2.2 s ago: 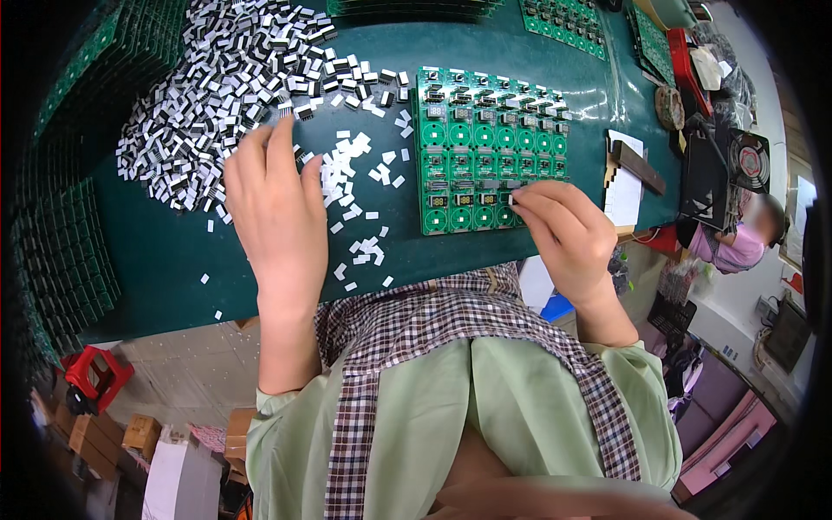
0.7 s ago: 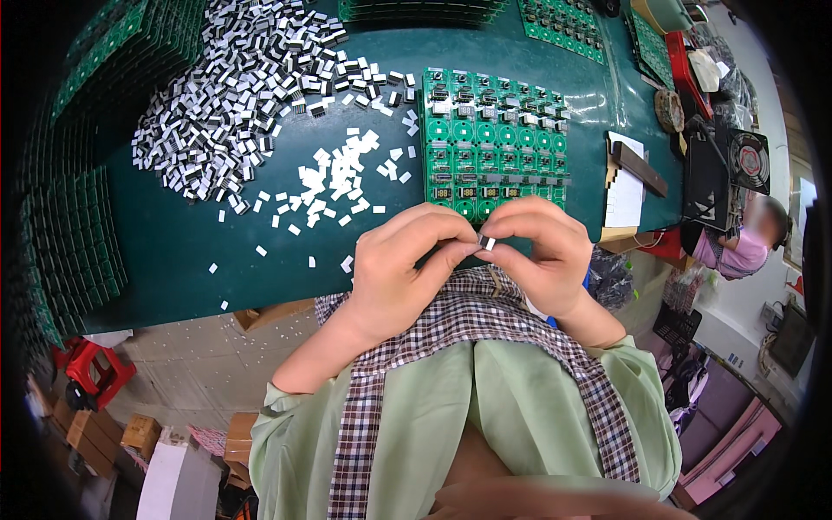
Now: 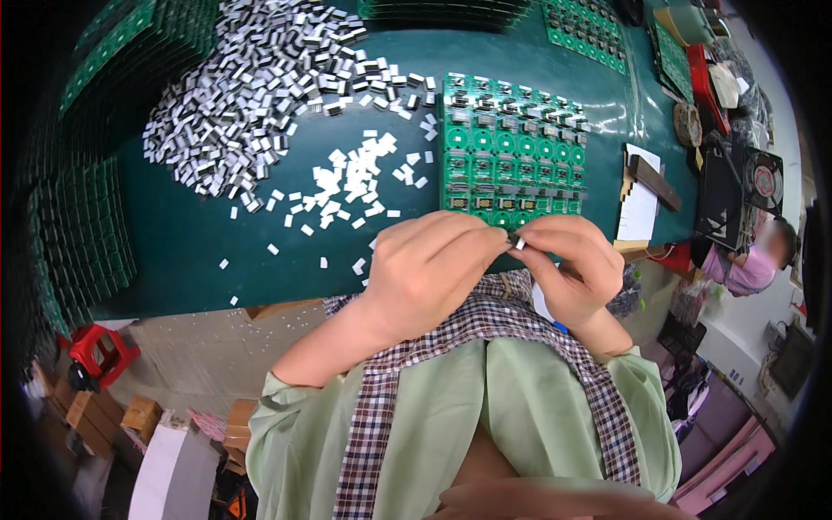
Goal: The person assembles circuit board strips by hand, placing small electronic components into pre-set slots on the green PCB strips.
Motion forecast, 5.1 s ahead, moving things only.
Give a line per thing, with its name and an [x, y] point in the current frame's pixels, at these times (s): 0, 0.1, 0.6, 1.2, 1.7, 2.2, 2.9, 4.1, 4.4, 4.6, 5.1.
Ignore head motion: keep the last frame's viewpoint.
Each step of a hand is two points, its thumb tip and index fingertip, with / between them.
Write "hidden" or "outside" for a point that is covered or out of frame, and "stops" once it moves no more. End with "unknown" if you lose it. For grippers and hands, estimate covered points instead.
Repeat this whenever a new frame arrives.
small black-and-white display module: [516, 242] [520, 237] [546, 206] stops
small black-and-white display module: hidden hidden [337, 105] [430, 205] [490, 247] [505, 264] [524, 252] [561, 205] stops
small black-and-white display module: hidden hidden hidden hidden hidden hidden hidden [375, 106] [363, 127] [368, 143] [461, 227]
left hand: [490, 246]/[498, 230] [486, 242]/[492, 229] [322, 120]/[329, 101] [422, 217]/[432, 188] [480, 255]/[488, 226] [487, 262]/[487, 247] [499, 255]/[508, 241] [362, 111]/[367, 89] [350, 141]/[354, 118] [362, 162]/[355, 136] [445, 233]/[442, 215]
right hand: [515, 246]/[525, 232] [519, 242]/[530, 224] [555, 215]/[556, 203] [554, 215]/[551, 202] [495, 264]/[503, 235] [500, 268]/[509, 249] [523, 255]/[533, 241] [563, 219]/[571, 202] [544, 232]/[553, 217] [498, 252]/[507, 225] [463, 237]/[473, 216]

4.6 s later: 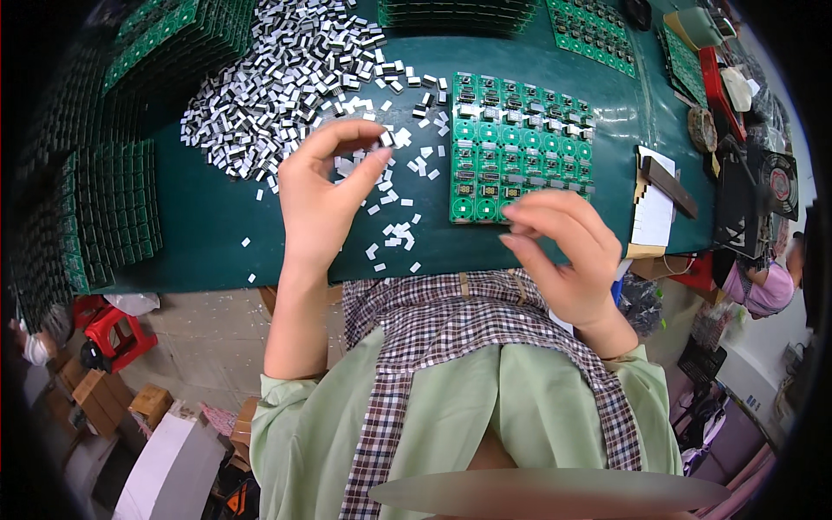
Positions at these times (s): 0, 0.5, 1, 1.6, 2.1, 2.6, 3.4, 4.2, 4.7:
green circuit board panel: [524, 148] [524, 148] [524, 148] [524, 148] [524, 148] [524, 148] outside outside hidden
small black-and-white display module: [386, 138] [467, 213] [509, 287] [530, 280] [583, 202] [581, 203] hidden hidden hidden
small black-and-white display module: hidden hidden hidden hidden hidden hidden hidden [434, 111] [486, 206]
left hand: [380, 155]/[375, 132] [452, 219]/[449, 200] [489, 284]/[501, 264] [508, 281]/[515, 270] [337, 145]/[343, 131] [343, 144]/[345, 125] [437, 14]/outside [431, 125]/[433, 107] [470, 206]/[471, 192]
right hand: [505, 241]/[510, 211] [470, 223]/[478, 202] [506, 289]/[510, 268] [526, 286]/[536, 270] [590, 210]/[595, 202] [586, 214]/[591, 202] [560, 31]/outside [548, 147]/[562, 90] [485, 217]/[499, 193]

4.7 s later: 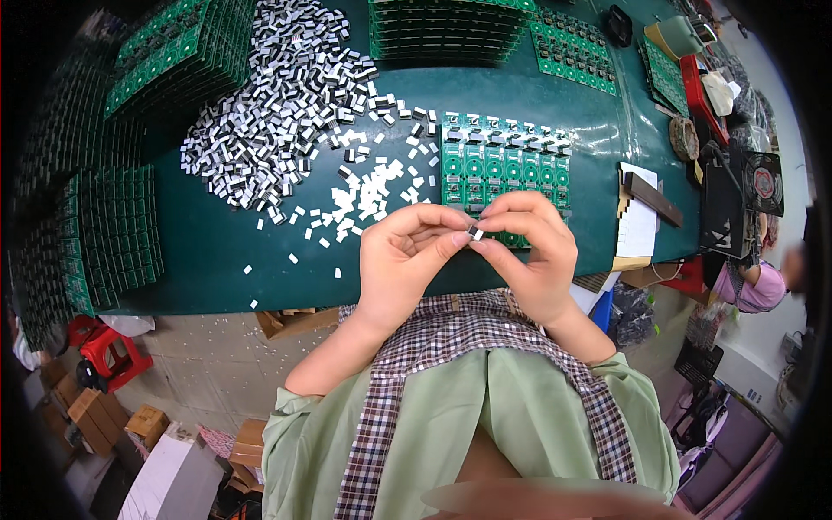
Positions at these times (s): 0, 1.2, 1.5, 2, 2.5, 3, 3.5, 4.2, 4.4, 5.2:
small black-and-white display module: [476, 233] [456, 204] [461, 151] stops
small black-and-white display module: hidden hidden [353, 178] [408, 194] [420, 198] [443, 208] [469, 232] [478, 178] [462, 193] [481, 152]
left hand: [461, 233]/[462, 220] [434, 226]/[430, 214] [352, 195]/[342, 171] [408, 211]/[405, 188] [410, 210]/[415, 193] [434, 221]/[443, 189] [455, 240]/[453, 225] [398, 187]/[397, 156] [445, 213]/[448, 191] [364, 177]/[359, 159]
right hand: [476, 242]/[488, 220] [467, 216]/[466, 197] [479, 163]/[471, 148] [479, 161]/[473, 149] [479, 162]/[472, 150] [458, 224]/[454, 200] [473, 242]/[470, 216] [491, 187]/[487, 167] [475, 205]/[473, 187] [512, 173]/[491, 150]

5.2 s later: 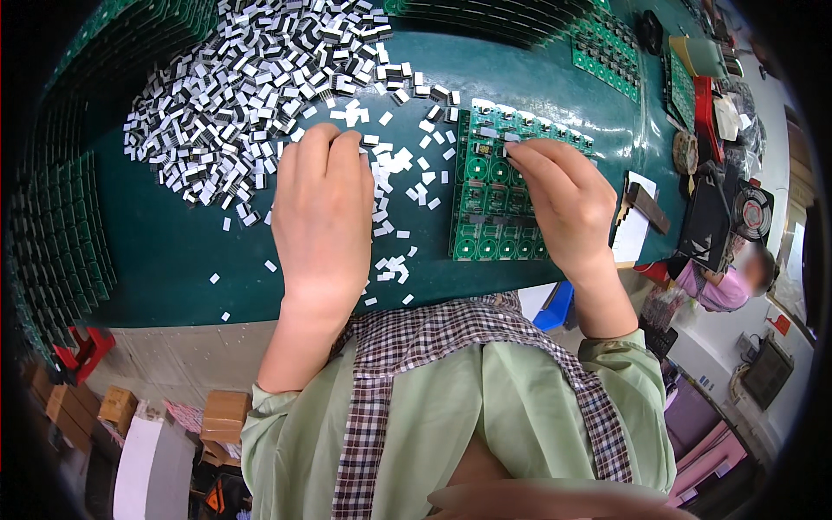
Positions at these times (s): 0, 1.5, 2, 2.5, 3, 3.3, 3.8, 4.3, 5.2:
small black-and-white display module: hidden [507, 242] [509, 233] [529, 173] [530, 155] stops
small black-and-white display module: hidden hidden hidden hidden [393, 155] [467, 199] [507, 236] [513, 237] [547, 158]
left hand: [359, 161]/[355, 138] [484, 249]/[489, 231] [483, 239]/[485, 225] [431, 188]/[447, 157] [375, 168]/[381, 150] [446, 208]/[454, 176] [478, 242]/[483, 224] [488, 243]/[504, 212] [362, 178]/[359, 158]
right hand: [532, 174]/[517, 148] [500, 241]/[509, 222] [499, 242]/[513, 220] [530, 181]/[535, 157] [540, 166]/[539, 151] [532, 186]/[535, 164] [500, 243]/[509, 221] [509, 247]/[519, 230] [553, 171]/[553, 158]

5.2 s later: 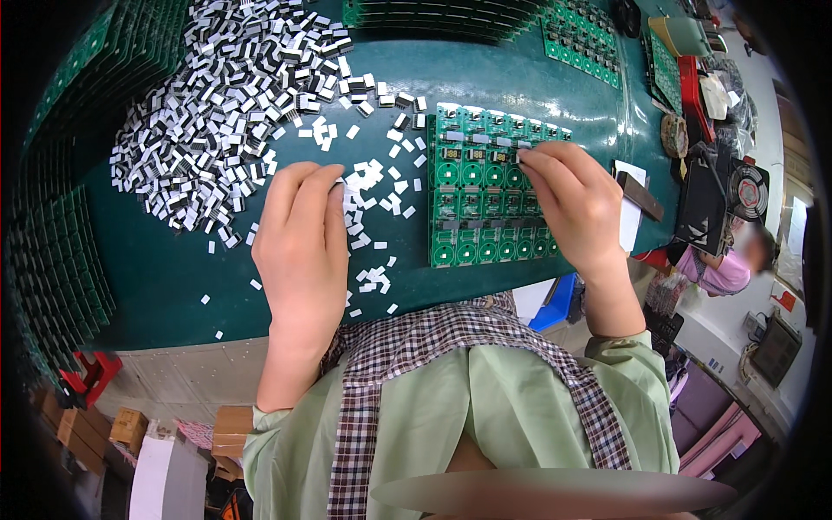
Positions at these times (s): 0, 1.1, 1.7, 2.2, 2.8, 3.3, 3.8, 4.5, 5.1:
small black-and-white display module: [341, 181] [478, 245] [488, 246] [551, 160] [534, 160] stops
small black-and-white display module: hidden hidden hidden hidden [431, 172] [513, 229] [525, 247] [559, 165] [547, 164]
left hand: [335, 193]/[330, 174] [458, 246]/[463, 226] [472, 250]/[478, 227] [396, 154]/[407, 121] [430, 191]/[431, 162] [493, 236]/[497, 207] [502, 247]/[506, 236] [398, 125]/[422, 100] [389, 124]/[397, 105]
right hand: [531, 168]/[529, 155] [478, 245]/[489, 229] [487, 253]/[494, 236] [553, 171]/[558, 158] [537, 181]/[538, 160] [505, 240]/[514, 216] [514, 253]/[519, 231] [562, 173]/[571, 160] [557, 176]/[556, 161]

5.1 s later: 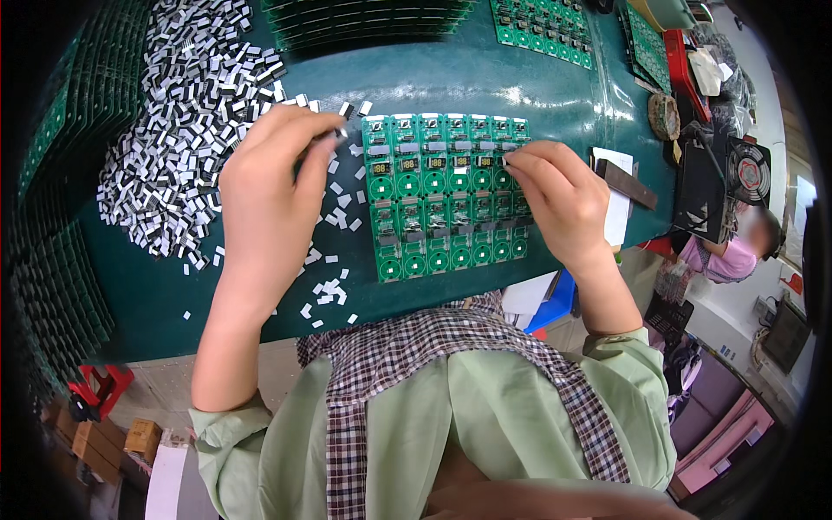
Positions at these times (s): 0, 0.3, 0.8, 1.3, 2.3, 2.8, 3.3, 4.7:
small black-and-white display module: [341, 133] [411, 215] [478, 256] [485, 246] [526, 159] [525, 162] [525, 162] hidden
small black-and-white display module: hidden hidden hidden hidden hidden [425, 229] [437, 263] [417, 243]
left hand: [325, 141]/[331, 121] [397, 227]/[403, 200] [457, 258]/[457, 243] [460, 252]/[471, 229] [349, 122]/[376, 103] [408, 241]/[407, 195] [415, 274]/[416, 260] [304, 178]/[315, 152]
right hand: [522, 171]/[517, 155] [518, 172]/[515, 157] [476, 256]/[483, 238] [484, 248]/[494, 233] [540, 171]/[537, 156] [455, 255]/[462, 213] [435, 270]/[443, 249] [424, 254]/[422, 241]

